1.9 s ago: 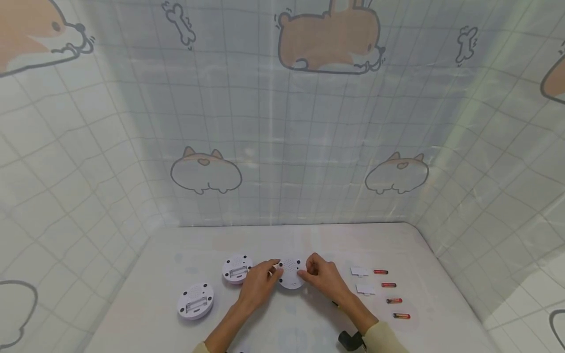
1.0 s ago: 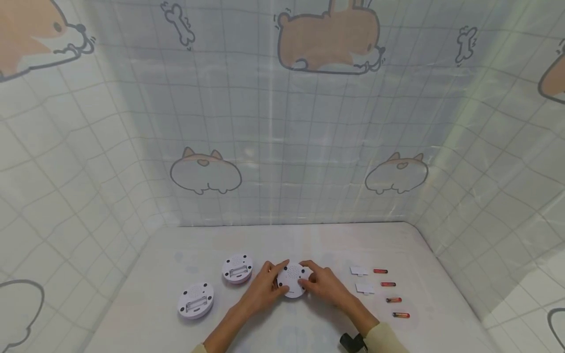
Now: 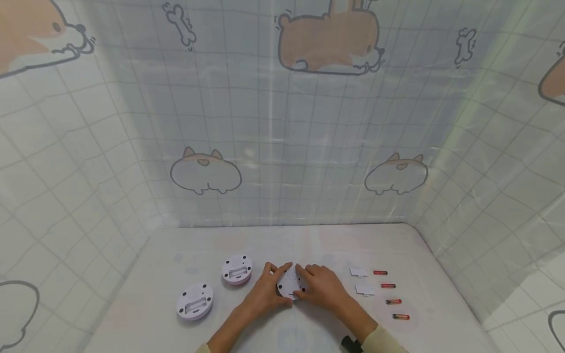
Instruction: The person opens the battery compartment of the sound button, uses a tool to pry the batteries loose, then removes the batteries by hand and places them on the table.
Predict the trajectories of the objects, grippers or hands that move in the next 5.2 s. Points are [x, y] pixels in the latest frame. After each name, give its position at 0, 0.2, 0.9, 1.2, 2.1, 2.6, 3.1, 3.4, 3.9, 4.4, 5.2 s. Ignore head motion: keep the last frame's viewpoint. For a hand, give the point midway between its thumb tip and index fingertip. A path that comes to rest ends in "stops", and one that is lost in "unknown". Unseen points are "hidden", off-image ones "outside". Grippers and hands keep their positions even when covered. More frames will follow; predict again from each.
white battery cover: [291, 287] [290, 288] [289, 287] [288, 287] [287, 284] [287, 284] [291, 287] [293, 287] [304, 281] [332, 264] [353, 258]
right hand: [288, 283] [286, 286] [284, 287] [284, 287] [283, 293] [282, 294] [284, 294] [285, 294] [296, 287] [325, 270] [347, 262]

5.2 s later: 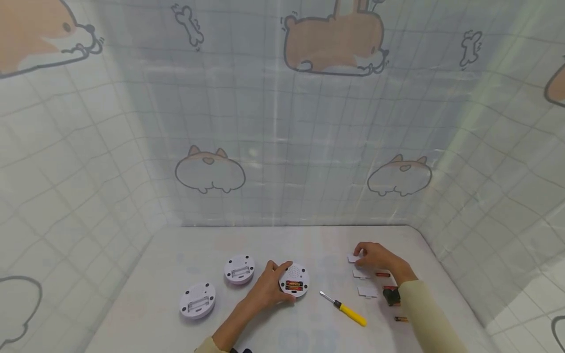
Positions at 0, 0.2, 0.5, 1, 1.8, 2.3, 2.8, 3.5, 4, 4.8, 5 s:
yellow-handled screwdriver: [345, 310] [345, 310] [345, 310] [345, 310] [345, 310] [342, 308] [344, 290] [324, 278] [320, 278] [323, 275] [324, 273]
right hand: [349, 263] [350, 264] [351, 267] [352, 267] [339, 271] [332, 310] [332, 295] [313, 283] [309, 283] [310, 280] [311, 278]

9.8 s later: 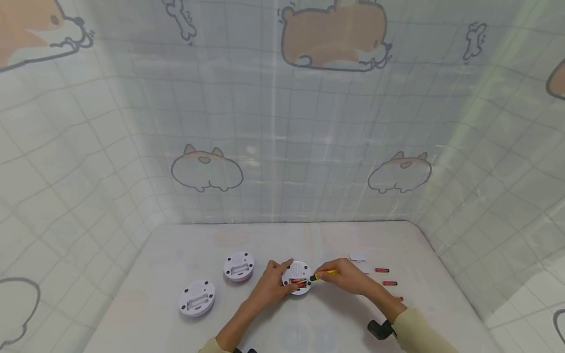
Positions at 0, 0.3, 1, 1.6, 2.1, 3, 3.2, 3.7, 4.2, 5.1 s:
yellow-handled screwdriver: [323, 275] [328, 272] [329, 273] [338, 282] [346, 306] [349, 311] stops
right hand: [310, 278] [315, 276] [315, 277] [333, 287] [343, 314] [344, 320] [344, 318] [324, 292] [295, 278] [295, 285]

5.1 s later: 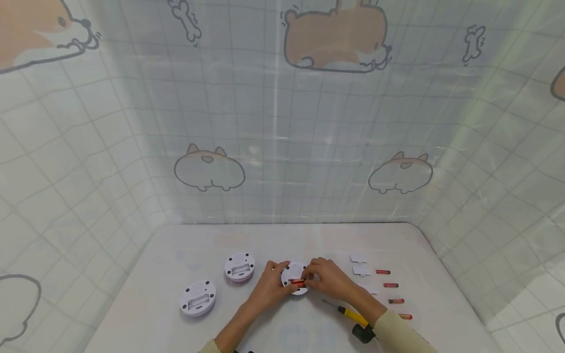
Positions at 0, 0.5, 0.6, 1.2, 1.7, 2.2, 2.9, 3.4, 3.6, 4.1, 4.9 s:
red AAA battery: [298, 281] [297, 281] [300, 279] [349, 259] [376, 261] [380, 262] stops
right hand: [296, 285] [297, 283] [299, 281] [349, 262] [376, 263] [380, 265] [365, 258] [314, 264] [297, 279] [287, 291] [294, 288]

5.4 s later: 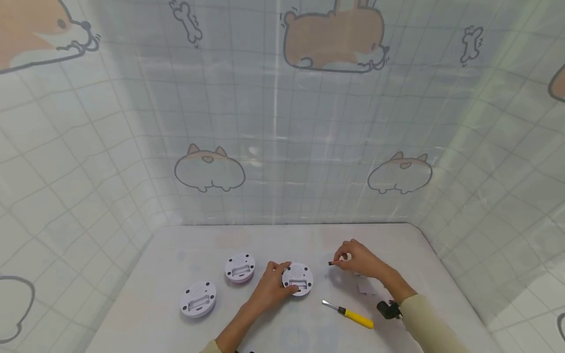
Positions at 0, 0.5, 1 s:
red AAA battery: [335, 263] [370, 251] [376, 255]
right hand: [328, 267] [364, 255] [373, 258]

